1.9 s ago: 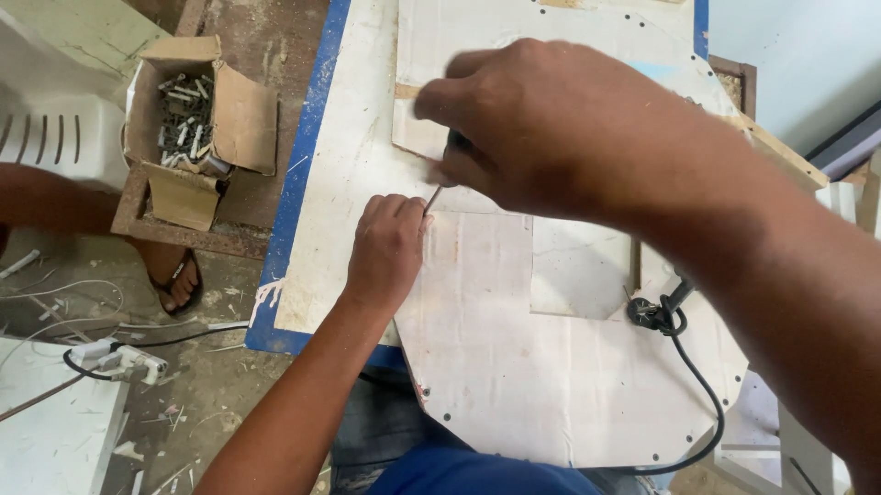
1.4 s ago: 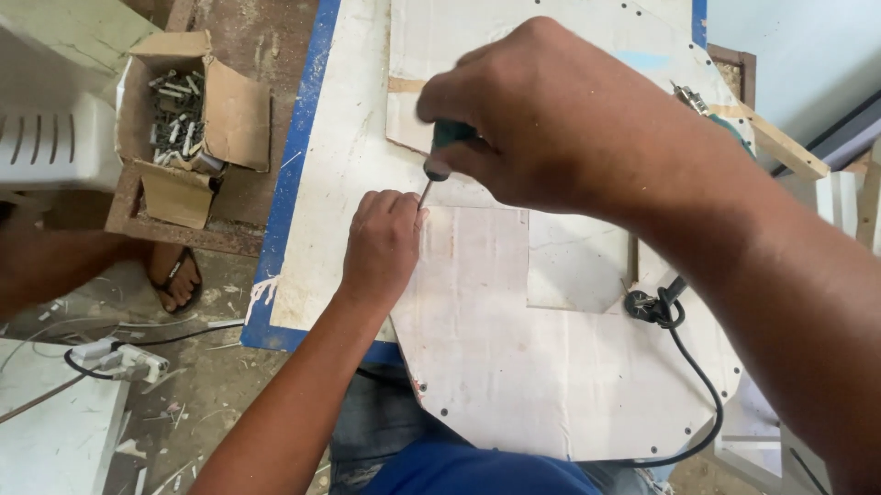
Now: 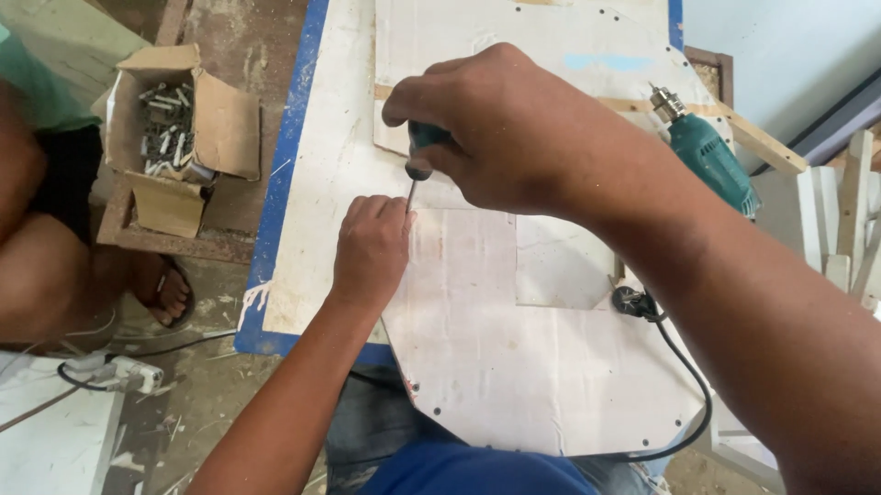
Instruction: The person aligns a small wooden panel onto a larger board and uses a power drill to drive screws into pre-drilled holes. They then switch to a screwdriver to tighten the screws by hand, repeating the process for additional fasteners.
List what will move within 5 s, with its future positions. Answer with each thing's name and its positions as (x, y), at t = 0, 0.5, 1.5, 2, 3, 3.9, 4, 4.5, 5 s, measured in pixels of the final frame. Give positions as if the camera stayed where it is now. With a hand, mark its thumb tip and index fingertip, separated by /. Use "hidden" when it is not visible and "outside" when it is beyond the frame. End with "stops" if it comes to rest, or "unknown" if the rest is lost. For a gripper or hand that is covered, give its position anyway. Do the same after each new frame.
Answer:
green-handled screwdriver: (421, 151) (423, 142) (413, 141) (404, 160) (432, 133) (414, 156) (419, 151) (424, 153) (447, 150)
large white board with blue edges: (337, 168) (337, 168) (337, 168) (337, 168) (337, 168) (337, 168) (337, 168) (343, 106) (352, 111)
left hand: (414, 211)/(407, 206) (410, 213)/(404, 216) (411, 208)/(406, 207) (405, 205)/(404, 200) (402, 208)/(413, 212) (404, 207)/(408, 186) (350, 181)/(366, 145) (315, 117)/(276, 116) (316, 129)/(278, 121)
right hand: (420, 158)/(405, 116) (369, 178)/(342, 151) (370, 112)/(354, 88) (367, 112)/(342, 103) (386, 152)/(335, 126) (360, 187)/(322, 178) (368, 193)/(336, 173) (374, 184)/(335, 165) (403, 173)/(366, 154)

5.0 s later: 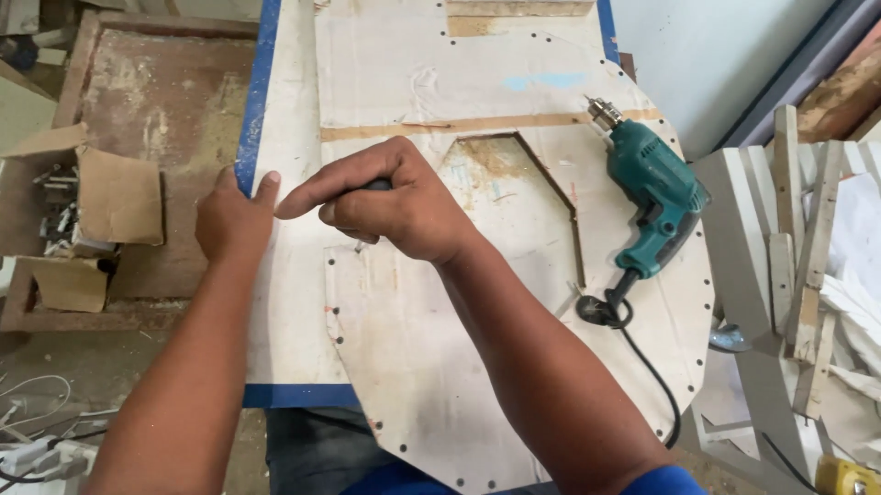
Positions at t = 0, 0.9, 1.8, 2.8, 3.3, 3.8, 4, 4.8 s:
green-handled screwdriver: (372, 190) (314, 168) (298, 175) (323, 153) (338, 148) (315, 160) (313, 176) (313, 178)
large white board with blue edges: (296, 158) (257, 172) stops
left hand: (272, 177)/(235, 173) (349, 243)/(348, 261) (364, 243)/(357, 249) (362, 245)/(359, 250) (352, 245)/(357, 248) (361, 241)/(356, 253) (363, 243)/(359, 245) (371, 238)/(363, 217)
right hand: (331, 217)/(288, 203) (246, 157)/(222, 143) (226, 206)/(201, 203) (264, 147)/(239, 131) (268, 114)/(253, 97) (247, 143)/(232, 148) (242, 181)/(216, 175) (260, 222)/(221, 204)

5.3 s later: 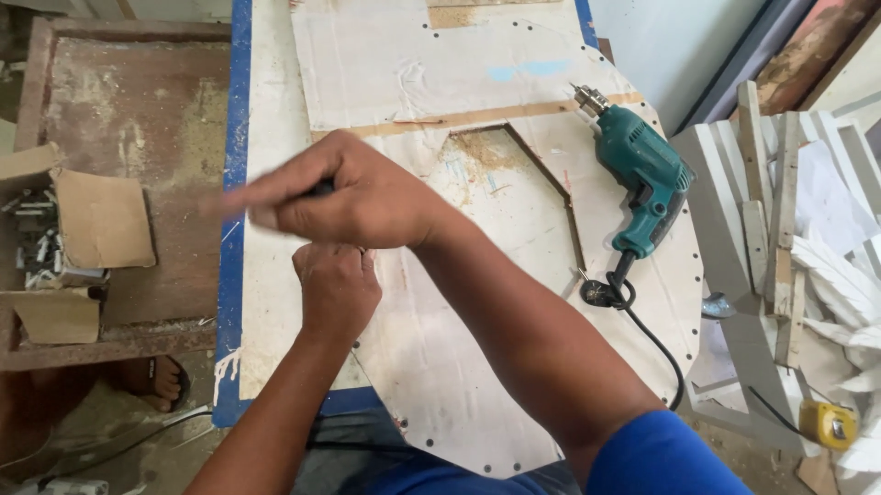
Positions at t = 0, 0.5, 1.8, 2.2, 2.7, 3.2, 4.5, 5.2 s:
green-handled screwdriver: (326, 190) (340, 206) (348, 148) (335, 139) (364, 177) (360, 177) (355, 191) (348, 218)
left hand: (365, 252)/(354, 231) (366, 248)/(364, 256) (358, 255)/(357, 264) (368, 247)/(364, 256) (369, 246)/(366, 257) (371, 247)/(365, 256) (373, 245)/(368, 252) (372, 245)/(365, 241)
right hand: (268, 209)/(228, 194) (261, 167)/(223, 160) (275, 125)/(248, 105) (267, 130)/(238, 115) (295, 137)/(272, 118) (297, 108)/(274, 92) (309, 111)/(268, 85) (264, 193)/(207, 186)

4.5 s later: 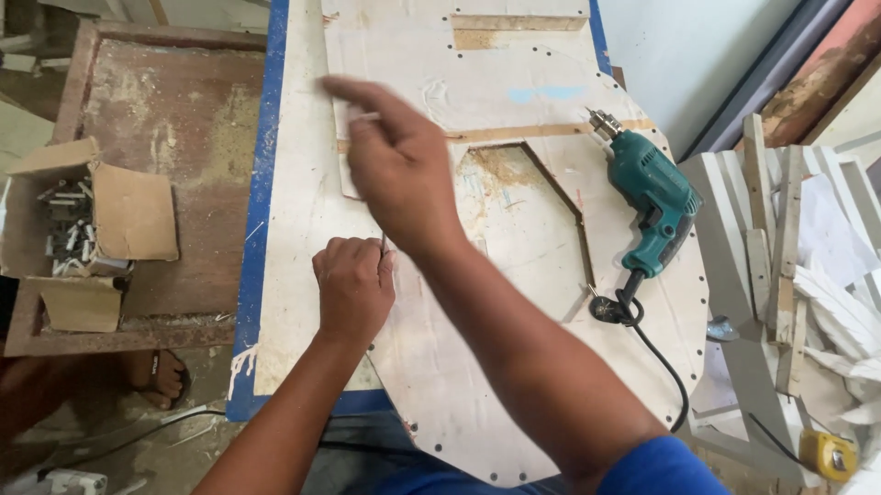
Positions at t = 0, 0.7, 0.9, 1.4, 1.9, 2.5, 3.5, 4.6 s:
green-handled screwdriver: (381, 199) (376, 224) (376, 211) (377, 212) (372, 218) (372, 212) (376, 221) hidden
left hand: (386, 253)/(380, 259) (385, 253)/(378, 248) (385, 251)/(378, 263) (385, 254)/(378, 262) (381, 255)/(377, 263) (378, 254)/(378, 257) (380, 253)/(377, 260) (429, 219)/(419, 206)
right hand: (345, 122)/(308, 97) (301, 196)/(249, 187) (349, 128)/(302, 95) (345, 124)/(301, 114) (335, 139)/(290, 110) (337, 155)/(292, 124) (315, 187)/(261, 186) (352, 100)/(324, 86)

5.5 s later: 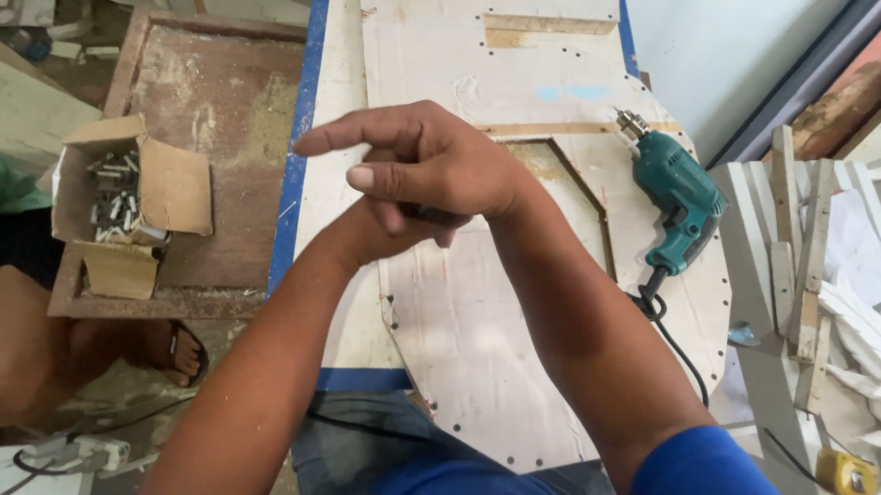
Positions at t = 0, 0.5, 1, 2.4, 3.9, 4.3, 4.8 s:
left hand: (444, 213)/(446, 235) (448, 209)/(445, 221) (427, 205)/(429, 224) (440, 195)/(447, 187) (424, 209)/(420, 218) (412, 207)/(410, 219) (414, 215)/(404, 230)
right hand: (354, 169)/(308, 142) (363, 137)/(323, 120) (366, 111)/(331, 89) (371, 182)/(317, 165) (388, 112)/(349, 85) (350, 173)/(302, 165) (376, 146)/(334, 125)

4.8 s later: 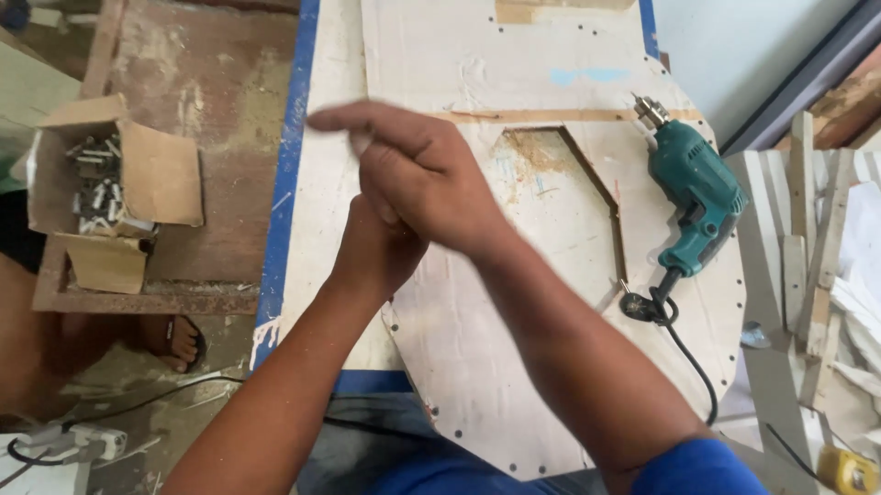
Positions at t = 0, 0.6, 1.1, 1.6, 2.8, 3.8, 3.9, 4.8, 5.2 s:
green-handled screwdriver: hidden hidden hidden (408, 218) (408, 216) (565, 219) (565, 217) (590, 223) (590, 223)
white curved cut-out panel with holes: (461, 313) (461, 313) (461, 313) (461, 313) (461, 313) (481, 327) (482, 326) (493, 327) (491, 326)
left hand: (412, 209)/(402, 225) (415, 208)/(399, 218) (422, 223)/(406, 221) (390, 238)/(406, 232) (391, 239)/(408, 229) (456, 230)/(466, 224) (468, 229)/(478, 222) (478, 229)/(485, 224) (483, 231)/(485, 227)
right hand: (369, 141)/(321, 117) (367, 140)/(327, 104) (347, 143)/(295, 102) (351, 140)/(296, 107) (384, 113)/(336, 109) (565, 253)/(575, 230) (560, 246)/(568, 223) (528, 245)/(499, 218) (522, 244)/(501, 217)

